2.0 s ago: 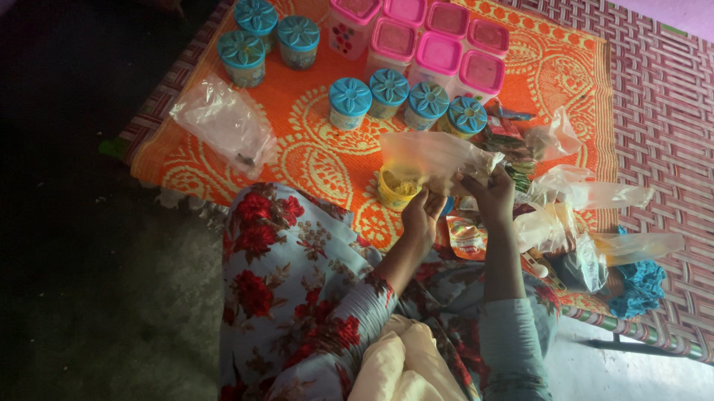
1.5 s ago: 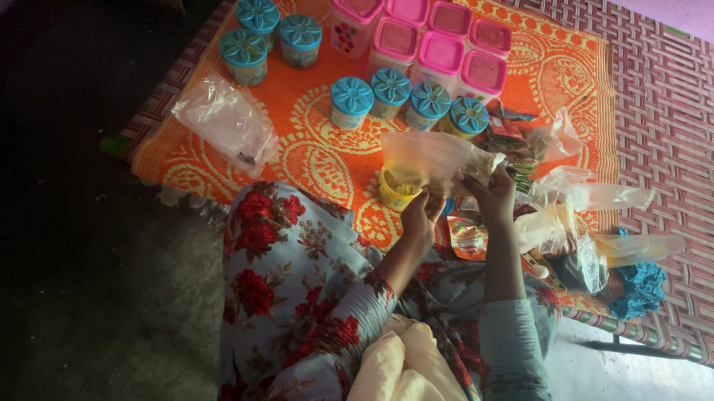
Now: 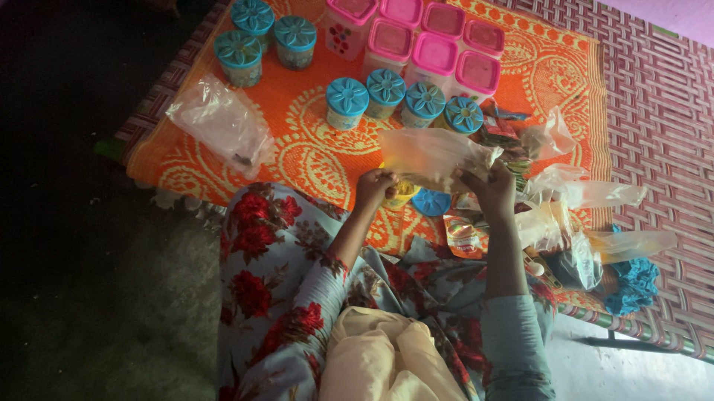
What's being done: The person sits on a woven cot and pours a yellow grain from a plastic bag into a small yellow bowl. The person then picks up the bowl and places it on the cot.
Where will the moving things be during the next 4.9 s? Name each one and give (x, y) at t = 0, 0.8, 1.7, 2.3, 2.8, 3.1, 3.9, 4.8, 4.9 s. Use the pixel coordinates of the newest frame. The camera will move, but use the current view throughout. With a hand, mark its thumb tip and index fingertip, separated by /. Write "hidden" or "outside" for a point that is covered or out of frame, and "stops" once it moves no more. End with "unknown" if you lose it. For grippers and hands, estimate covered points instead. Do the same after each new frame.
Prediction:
left hand: (394, 176)/(396, 177) (391, 182)/(387, 178) (389, 159)/(383, 158) (388, 200)/(386, 199) (417, 192)/(421, 192) (418, 194)/(422, 192) (427, 193)/(432, 196) stops

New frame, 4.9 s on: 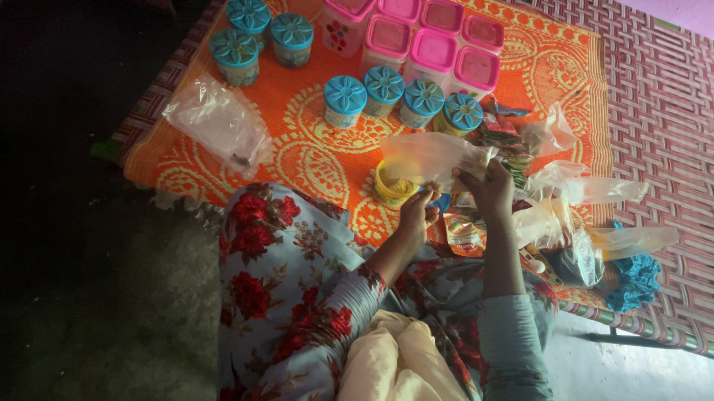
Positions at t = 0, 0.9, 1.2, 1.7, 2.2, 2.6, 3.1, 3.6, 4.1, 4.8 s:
left hand: (429, 190)/(433, 192) (439, 194)/(441, 196) (437, 192)/(439, 195) (436, 193)/(441, 194) (436, 192)/(442, 195) (437, 191)/(443, 196) (389, 163)/(382, 155) (386, 151)/(386, 150) (383, 147)/(384, 145) (388, 154)/(388, 151)
right hand: (457, 172)/(470, 165) (456, 179)/(462, 162) (450, 190)/(462, 167) (457, 183)/(462, 176) (461, 181)/(465, 170) (463, 176)/(468, 165) (467, 170)/(468, 158) (459, 173)/(467, 157) stops

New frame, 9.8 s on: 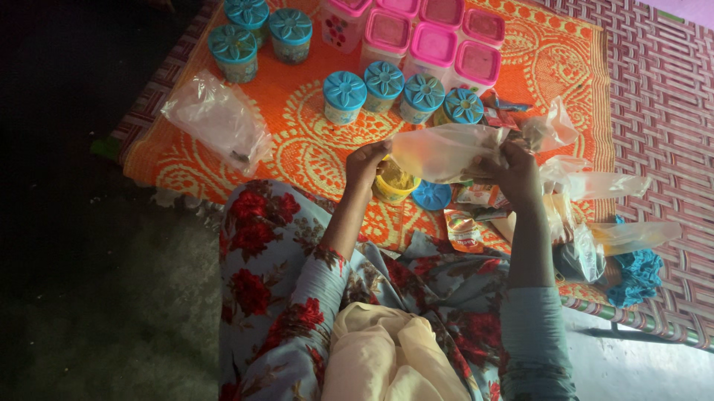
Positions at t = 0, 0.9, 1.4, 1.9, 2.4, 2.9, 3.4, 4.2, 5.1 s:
left hand: (387, 143)/(390, 145) (389, 186)/(378, 182) (460, 257)/(463, 253) (385, 240)/(390, 242) (372, 240)/(379, 246) (384, 235)/(391, 247) (456, 232)/(461, 244) (430, 188)/(442, 187) (447, 192)/(449, 190)
right hand: (478, 161)/(486, 154) (474, 172)/(474, 166) (477, 177)/(480, 166) (473, 177)/(476, 171) (469, 178)/(475, 166) (469, 172)/(474, 162) (467, 168)/(473, 160) (470, 172)/(476, 167) (471, 178)/(477, 172)

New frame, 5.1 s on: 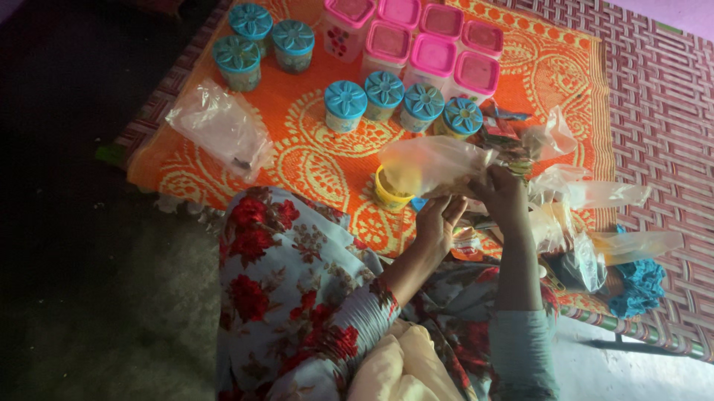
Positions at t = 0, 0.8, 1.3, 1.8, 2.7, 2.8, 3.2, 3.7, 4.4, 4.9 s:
left hand: (446, 196)/(448, 194) (453, 196)/(453, 195) (454, 195)/(456, 192) (446, 195)/(450, 193) (437, 198)/(448, 196) (439, 197)/(450, 197) (393, 190)/(390, 189) (382, 174)/(382, 170) stops
right hand: (469, 182)/(476, 176) (478, 176)/(479, 173) (469, 185)/(474, 171) (474, 182)/(476, 168) (473, 182)/(477, 169) (472, 182)/(477, 170) (473, 175)/(480, 160) (470, 164)/(476, 151) (471, 163)/(477, 150) (476, 160)/(479, 148)

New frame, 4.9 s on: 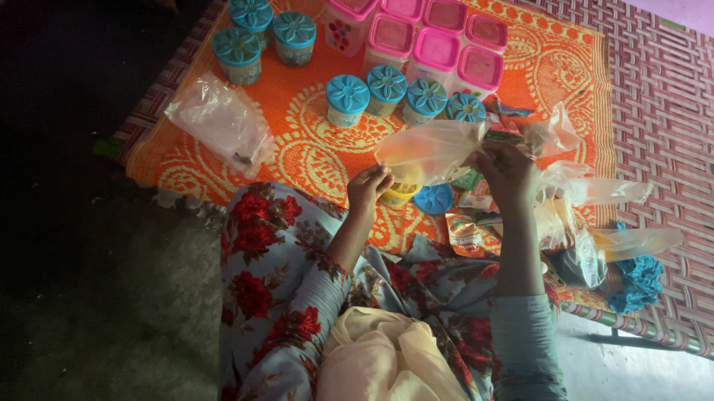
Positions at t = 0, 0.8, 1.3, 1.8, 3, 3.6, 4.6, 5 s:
right hand: (479, 158)/(482, 146) (490, 151)/(497, 141) (489, 152)/(494, 140) (489, 152)/(495, 140) (486, 153)/(491, 146) (492, 159)/(495, 152) (484, 167)/(489, 152) (483, 166)/(489, 158)

